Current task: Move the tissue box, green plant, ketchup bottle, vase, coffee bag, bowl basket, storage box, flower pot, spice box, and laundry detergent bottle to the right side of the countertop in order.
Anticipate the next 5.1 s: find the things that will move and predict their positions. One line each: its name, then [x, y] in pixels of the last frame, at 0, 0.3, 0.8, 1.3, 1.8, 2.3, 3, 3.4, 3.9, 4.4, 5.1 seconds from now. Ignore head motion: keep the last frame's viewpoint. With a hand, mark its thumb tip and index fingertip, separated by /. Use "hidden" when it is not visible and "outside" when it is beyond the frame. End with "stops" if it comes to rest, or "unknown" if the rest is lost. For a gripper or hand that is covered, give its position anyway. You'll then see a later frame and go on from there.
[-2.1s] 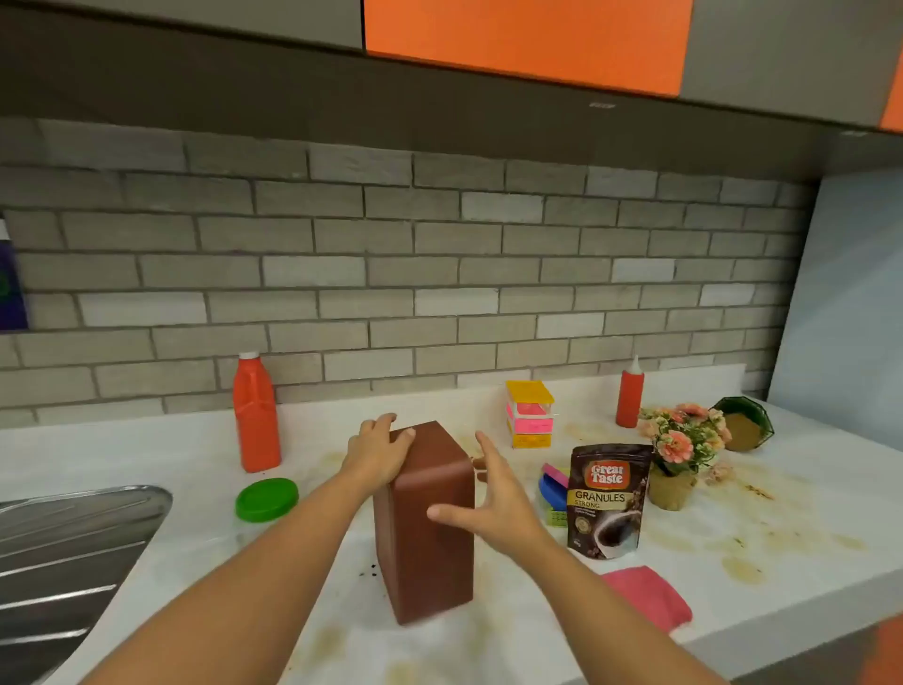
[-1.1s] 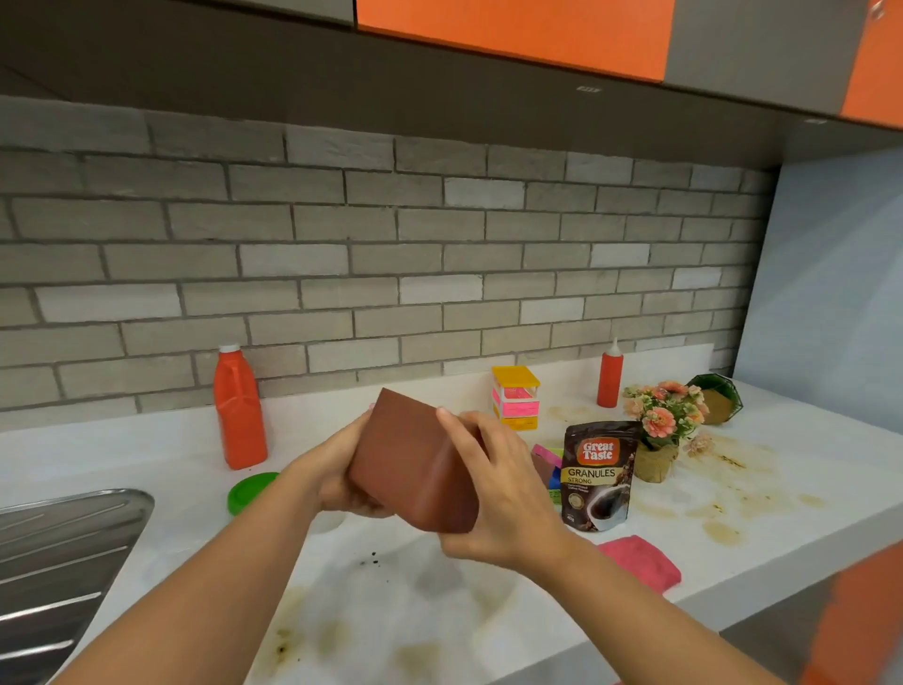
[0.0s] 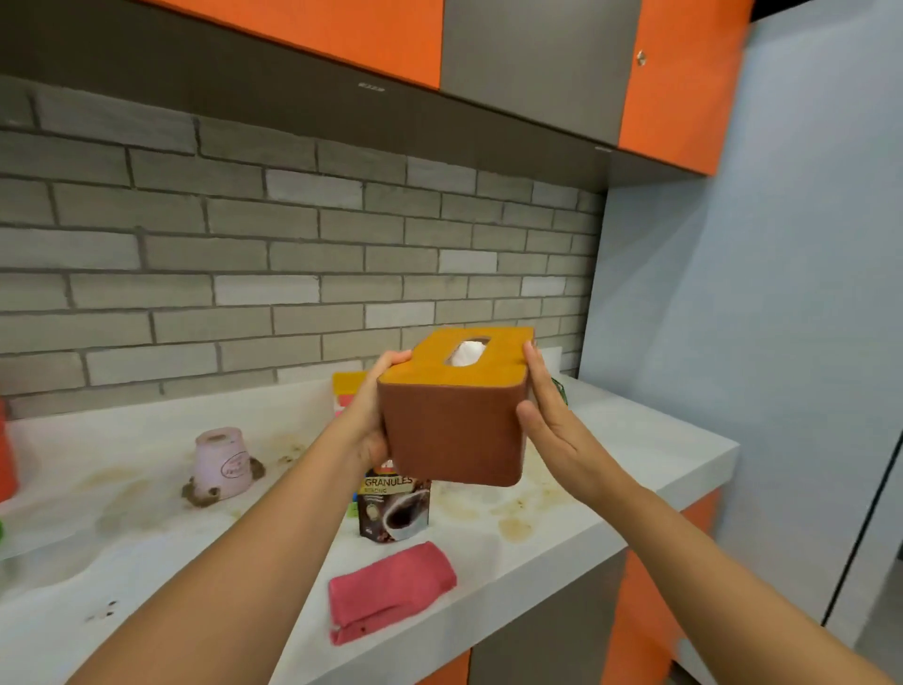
brown tissue box with yellow lid: [457, 405] [565, 404] [633, 389] [667, 391] [680, 379] [642, 387] [606, 383] [602, 382] [592, 369] [579, 364] [575, 361]
left hand: [414, 354]/[431, 383] [512, 358]/[534, 383] [594, 356]/[613, 372] [634, 363]/[654, 376] [647, 355]/[669, 365] [616, 366]/[635, 373] [571, 372]/[555, 385] [607, 379]/[568, 374] [582, 374]/[578, 371] [572, 384]/[566, 358] [574, 381]/[562, 356]
right hand: [516, 401]/[526, 334] [630, 380]/[631, 338] [687, 369]/[691, 345] [712, 366]/[710, 361] [716, 356]/[701, 352] [666, 368]/[650, 370] [619, 384]/[617, 379] [614, 374]/[604, 373] [602, 368]/[594, 363] [589, 363]/[583, 356] [583, 361]/[579, 353]

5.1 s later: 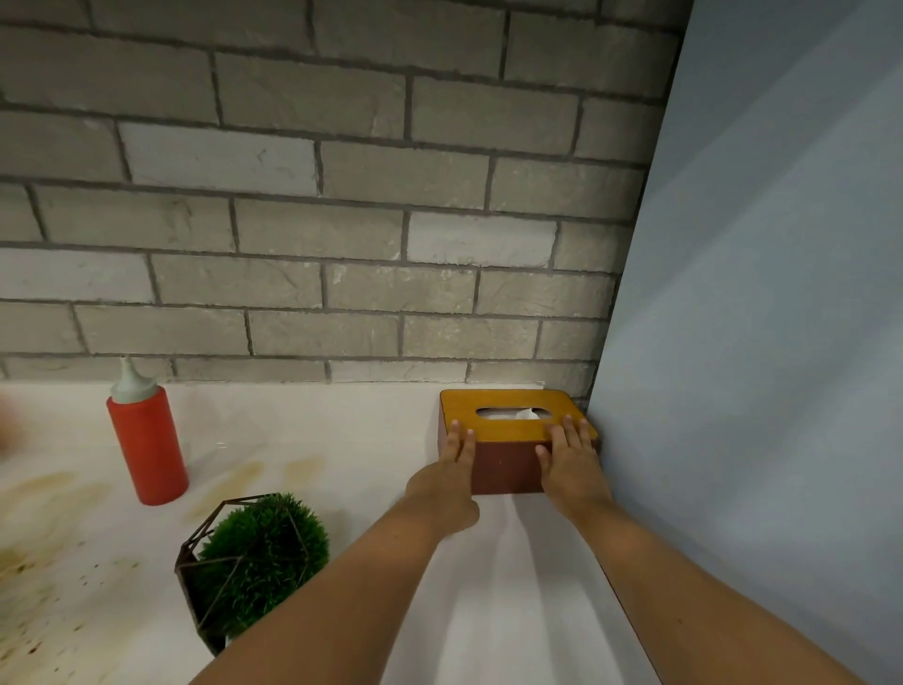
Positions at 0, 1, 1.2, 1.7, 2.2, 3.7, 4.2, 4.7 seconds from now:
green plant in geometric wire pot: [254, 568] [262, 575] [267, 569] [353, 520] [511, 388] [544, 377] [550, 383] [550, 383]
left hand: [465, 501]/[469, 422] [297, 498]/[272, 460] [277, 510]/[245, 503] [333, 444]/[320, 459] [480, 355]/[476, 358] [450, 375]/[463, 389] [244, 386]/[249, 385] [87, 401]/[90, 398]
right hand: [540, 442]/[549, 417] [284, 558]/[335, 549] [234, 564]/[291, 571] [323, 493]/[385, 487] [512, 389]/[533, 375] [543, 365]/[587, 350] [332, 382]/[350, 367] [151, 422]/[181, 395]

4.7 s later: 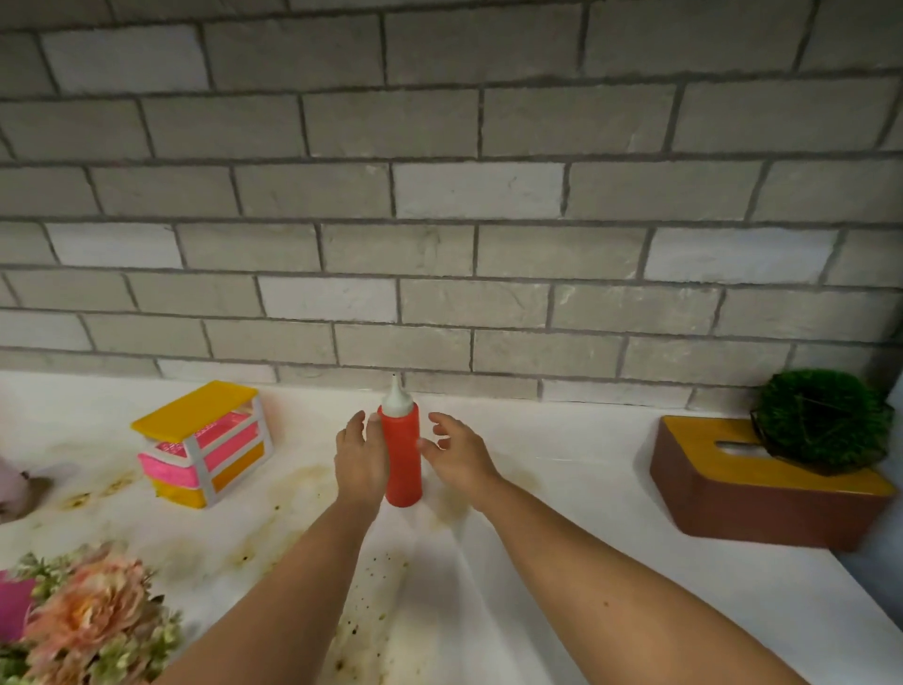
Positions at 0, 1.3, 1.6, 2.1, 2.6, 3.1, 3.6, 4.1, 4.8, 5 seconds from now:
red ketchup squeeze bottle: [401, 448] [619, 428] stops
woven vase with peach flowers: [88, 626] [88, 626] [88, 626] [88, 626] [88, 626] [88, 626] [88, 626] [88, 626] [154, 621] [205, 578]
left hand: [370, 414]/[361, 409] [616, 410]/[629, 392] [624, 421]/[619, 393] [599, 414]/[592, 393] [570, 415]/[583, 418] [476, 484]/[495, 482] outside outside outside/[73, 640] [9, 637]/[119, 604]
right hand: [418, 436]/[430, 410] [615, 405]/[630, 383] [623, 405]/[634, 395] [639, 391]/[653, 370] [625, 406]/[621, 404] [546, 482]/[540, 465] [287, 654]/[331, 583] outside/[197, 652] outside/[140, 655] [121, 680]/[188, 611]

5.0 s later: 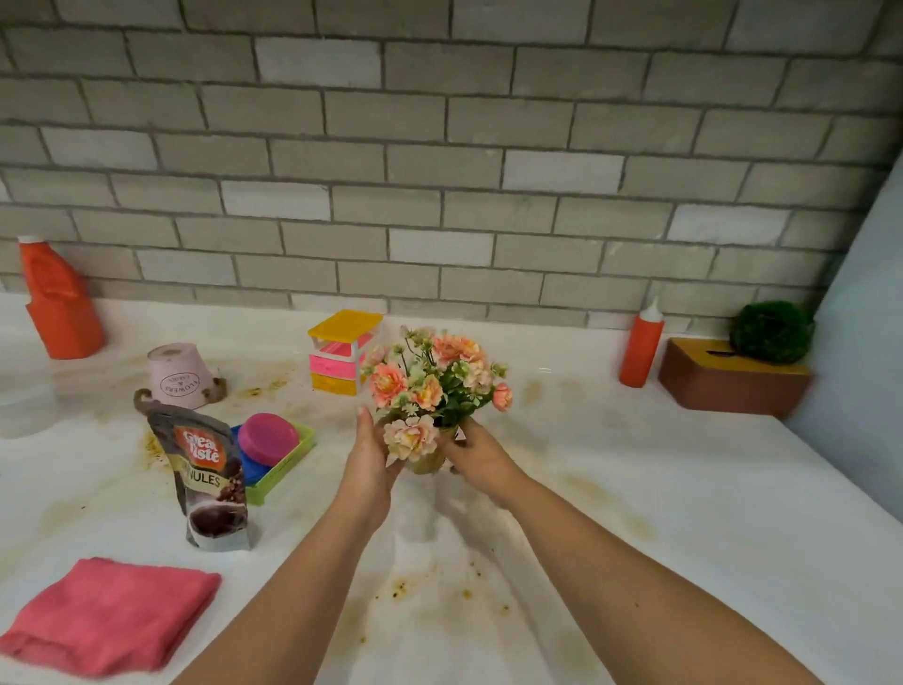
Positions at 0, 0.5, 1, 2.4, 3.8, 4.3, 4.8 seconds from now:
woven vase with peach flowers: [429, 401] [587, 355] [713, 327] [724, 310] hidden hidden [724, 309]
Great Taste coffee bag: [203, 477] [203, 477] [203, 477] [203, 477] [203, 477] [208, 479] [240, 448]
left hand: [366, 405]/[403, 401] [539, 353]/[575, 356] [699, 315]/[718, 319] [663, 313]/[693, 330] [241, 361]/[255, 350] [153, 450]/[140, 425] [190, 401]/[201, 396]
right hand: [427, 428]/[435, 410] [600, 371]/[599, 366] [724, 335]/[721, 334] [714, 353]/[718, 353] [324, 450]/[325, 443] [219, 461]/[236, 425] [279, 409]/[282, 408]

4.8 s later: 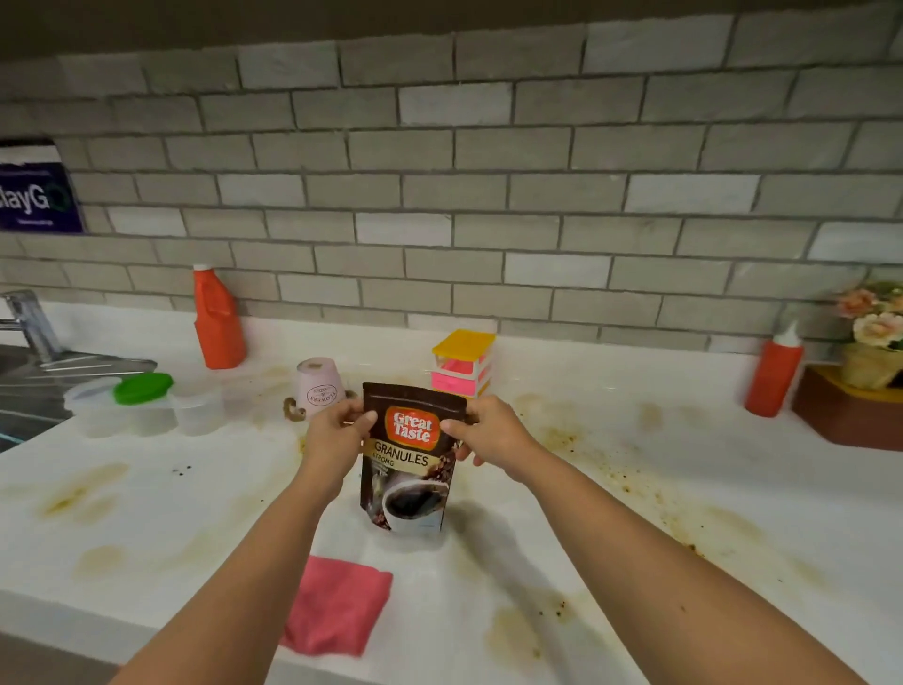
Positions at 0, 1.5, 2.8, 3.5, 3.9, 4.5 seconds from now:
Great Taste coffee bag: [409, 458] outside outside stops
left hand: [370, 413]/[377, 408] [863, 398]/[864, 395] outside [863, 397]/[873, 385] [727, 382]/[734, 375] [475, 416]/[476, 411]
right hand: [446, 424]/[443, 423] outside outside outside [772, 395]/[772, 406] [534, 420]/[531, 428]

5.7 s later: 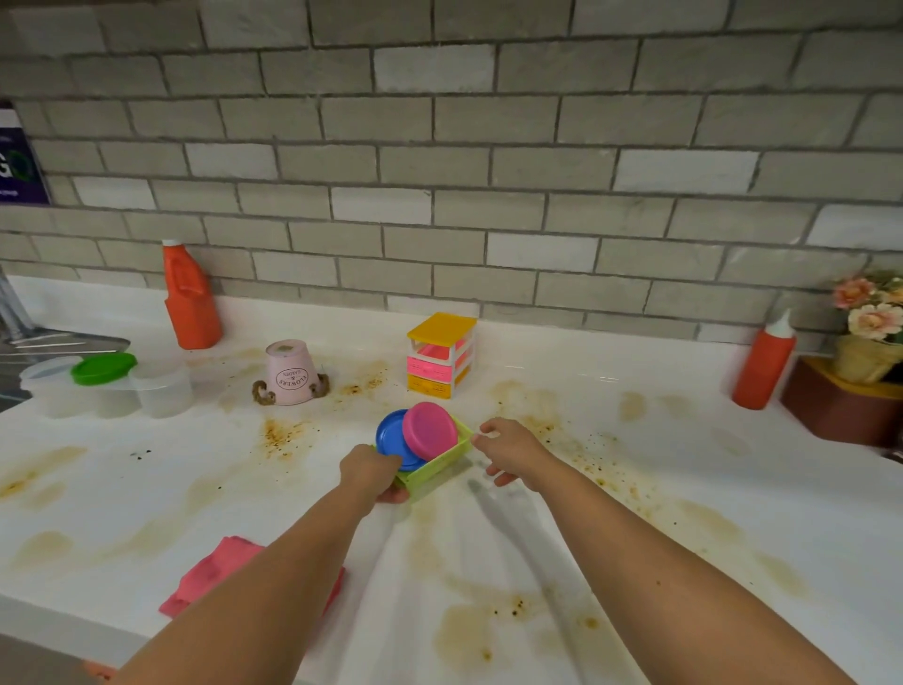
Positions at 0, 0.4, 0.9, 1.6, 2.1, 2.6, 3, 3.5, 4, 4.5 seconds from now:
green basket with blue and pink bowls: [423, 445] [536, 428] [696, 430] [855, 453] [847, 451] [850, 449] [850, 449] [850, 449] hidden hidden
left hand: [393, 460]/[387, 464] [513, 439]/[507, 438] [677, 438]/[677, 441] [819, 446]/[832, 455] [824, 449]/[833, 459] [770, 410]/[766, 405] [604, 396]/[603, 393] [438, 389]/[441, 389] [403, 377]/[400, 370] [425, 361]/[423, 336]
right hand: [473, 433]/[479, 428] [591, 419]/[587, 413] [762, 425]/[760, 423] outside outside [857, 421]/[858, 411] [682, 405]/[683, 397] [512, 390]/[518, 384] [443, 376]/[460, 352] [442, 369]/[447, 353]

